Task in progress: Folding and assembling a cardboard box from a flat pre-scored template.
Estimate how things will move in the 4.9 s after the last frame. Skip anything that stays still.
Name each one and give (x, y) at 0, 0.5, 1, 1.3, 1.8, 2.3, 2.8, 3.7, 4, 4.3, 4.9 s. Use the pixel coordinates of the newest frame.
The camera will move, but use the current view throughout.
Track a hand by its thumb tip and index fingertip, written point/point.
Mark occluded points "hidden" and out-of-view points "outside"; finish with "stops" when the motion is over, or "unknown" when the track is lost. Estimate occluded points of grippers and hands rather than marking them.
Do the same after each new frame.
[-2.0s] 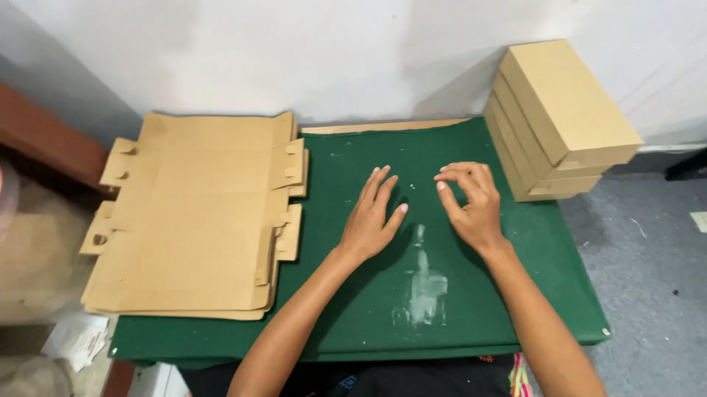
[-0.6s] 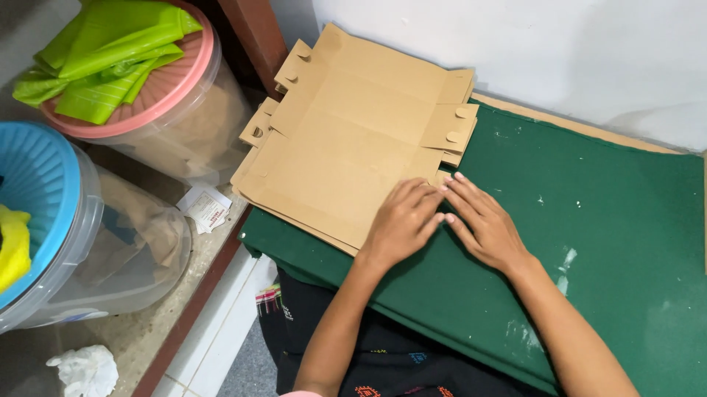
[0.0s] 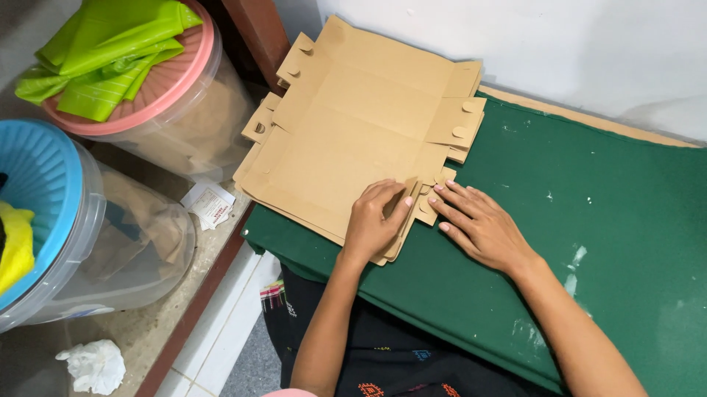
left hand: (411, 200)/(405, 187) (400, 193)/(404, 186) (400, 210)/(404, 189) (391, 206)/(395, 199) (388, 190)/(394, 192) (415, 205)/(418, 203) (399, 201)/(404, 202) (382, 198)/(389, 200) (381, 197)/(388, 199) (375, 197)/(382, 196) (386, 201)/(391, 201)
right hand: (441, 226)/(428, 200) (434, 232)/(421, 204) (414, 245)/(403, 208) (420, 242)/(408, 214) (422, 238)/(411, 211) (469, 189)/(457, 157) (434, 166)/(434, 136) (442, 170)/(442, 153) (444, 170)/(447, 143) (445, 172)/(459, 141) (500, 107)/(477, 127)

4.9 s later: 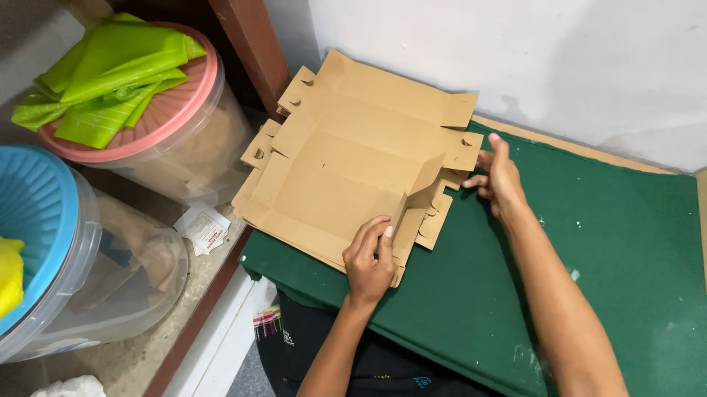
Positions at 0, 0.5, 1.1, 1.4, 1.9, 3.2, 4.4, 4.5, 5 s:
brown cardboard box template: (361, 152) (359, 151) (427, 151) (509, 201) (531, 222) (551, 229) (560, 227) stops
left hand: (387, 226)/(392, 226) (386, 225)/(393, 228) (475, 252)/(476, 246) (566, 356)/(569, 296) (579, 356)/(588, 306) (556, 291)/(542, 226) (516, 331)/(541, 258) (519, 322)/(537, 259) (525, 289)/(538, 258)
right hand: (492, 135)/(470, 152) (458, 155)/(467, 144) (549, 148)/(559, 142) (633, 201)/(639, 196) (566, 225)/(575, 192) (538, 247)/(554, 221) (543, 262)/(563, 229) (541, 268)/(563, 233) (540, 323)/(558, 250)

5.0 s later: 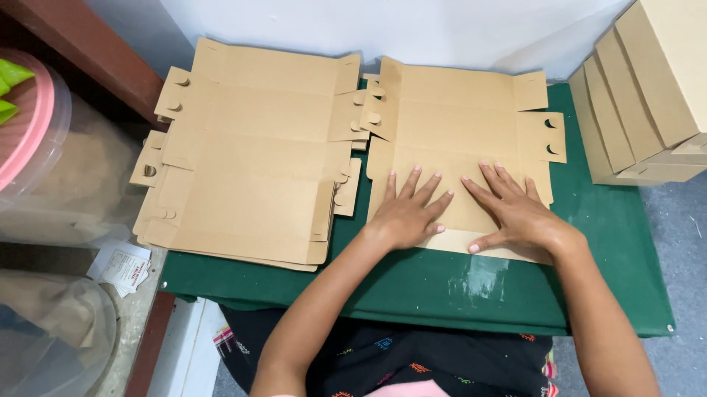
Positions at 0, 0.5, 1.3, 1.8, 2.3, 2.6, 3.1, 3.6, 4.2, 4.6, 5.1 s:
brown cardboard box template: (458, 157) (460, 157) (458, 158) (453, 158) (458, 156) (455, 154) (454, 138) (456, 129) stops
left hand: (444, 228)/(450, 197) (449, 210)/(452, 186) (460, 182)/(430, 144) (457, 175)/(423, 141) (435, 194)/(426, 145) (426, 190)/(433, 158) (366, 114)/(379, 122) (400, 150)/(390, 114) (460, 169)/(448, 138) (466, 150)/(450, 122) (462, 161)/(449, 132)
right hand: (462, 256)/(465, 183) (460, 227)/(462, 189) (460, 175)/(467, 153) (458, 187)/(468, 162) (474, 262)/(468, 246) (482, 252)/(479, 242) (503, 146)/(514, 137) (468, 145)/(464, 128) (472, 148)/(469, 130) stops

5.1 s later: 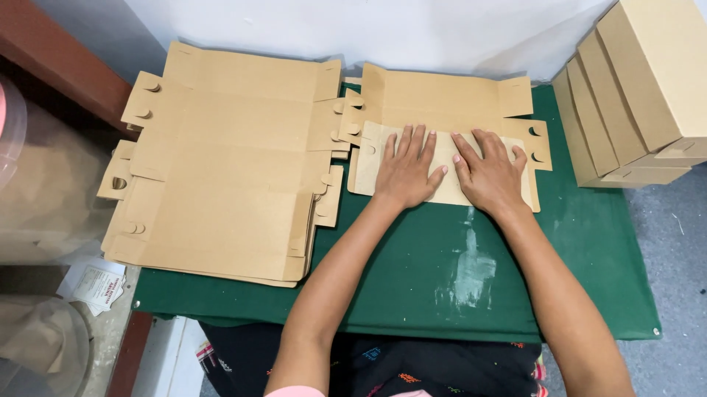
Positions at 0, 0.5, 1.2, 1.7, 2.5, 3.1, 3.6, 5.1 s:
brown cardboard box template: (444, 137) (444, 138) (445, 138) (445, 138) (453, 154) (454, 160) (455, 164) (453, 173)
left hand: (448, 166)/(434, 136) (456, 188)/(429, 141) (451, 186)/(446, 154) (450, 189)/(444, 153) (461, 198)/(420, 135) (460, 205)/(430, 140) (443, 171)/(423, 132) (433, 185)/(428, 151)
right hand: (456, 156)/(455, 138) (456, 156)/(458, 138) (470, 125)/(475, 109) (469, 100)/(479, 79) (481, 129)/(489, 118) (490, 122)/(475, 105) (469, 168)/(454, 152) (484, 149)/(497, 154)

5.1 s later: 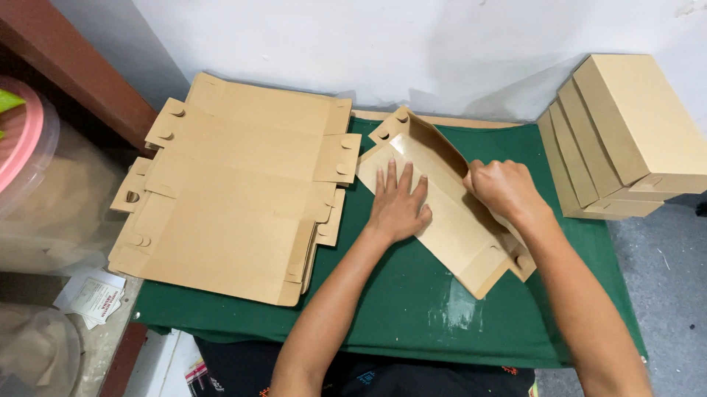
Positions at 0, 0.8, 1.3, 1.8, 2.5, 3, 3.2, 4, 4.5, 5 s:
brown cardboard box template: (447, 201) (463, 211) (464, 211) (466, 211) (447, 202) (448, 204) (447, 204) (395, 198) (392, 202) (385, 204)
left hand: (428, 210)/(424, 180) (447, 218)/(438, 185) (481, 222)/(470, 195) (456, 199)/(446, 145) (340, 167)/(318, 149) (443, 232)/(421, 176) (435, 238)/(395, 177) (424, 233)/(405, 186) (340, 216)/(350, 198) (418, 187)/(425, 170)
right hand: (476, 179)/(488, 184) (510, 205)/(491, 166) (507, 189)/(506, 158) (511, 195)/(512, 160) (531, 182)/(525, 163) (532, 179)/(521, 165) (526, 176)/(520, 170) (418, 220)/(415, 187) (406, 228)/(405, 193) (399, 232)/(410, 206)

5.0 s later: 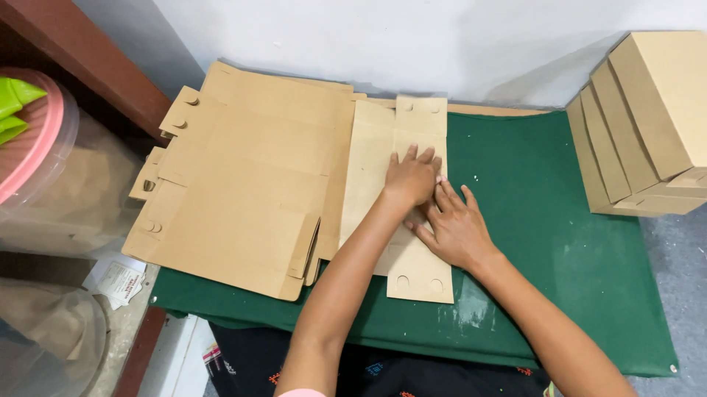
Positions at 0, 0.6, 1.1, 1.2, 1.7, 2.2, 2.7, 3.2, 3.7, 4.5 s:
brown cardboard box template: (395, 196) (395, 197) (395, 198) (396, 197) (396, 200) (394, 198) (395, 200) (397, 196) (420, 192) (449, 190)
left hand: (430, 179)/(439, 161) (441, 158)/(443, 140) (424, 183)/(435, 160) (426, 183)/(434, 159) (425, 185)/(433, 161) (390, 162)/(362, 136) (395, 168)/(354, 137) (373, 152)/(343, 151) (425, 147)/(442, 121) (463, 228)/(453, 174)
right hand: (408, 225)/(420, 199) (408, 224)/(422, 196) (430, 206)/(441, 173) (430, 211)/(440, 175) (430, 212)/(440, 177) (427, 209)/(440, 179) (431, 209)/(441, 183) (436, 200)/(447, 179) (492, 172)/(486, 151) (550, 180)/(548, 143)

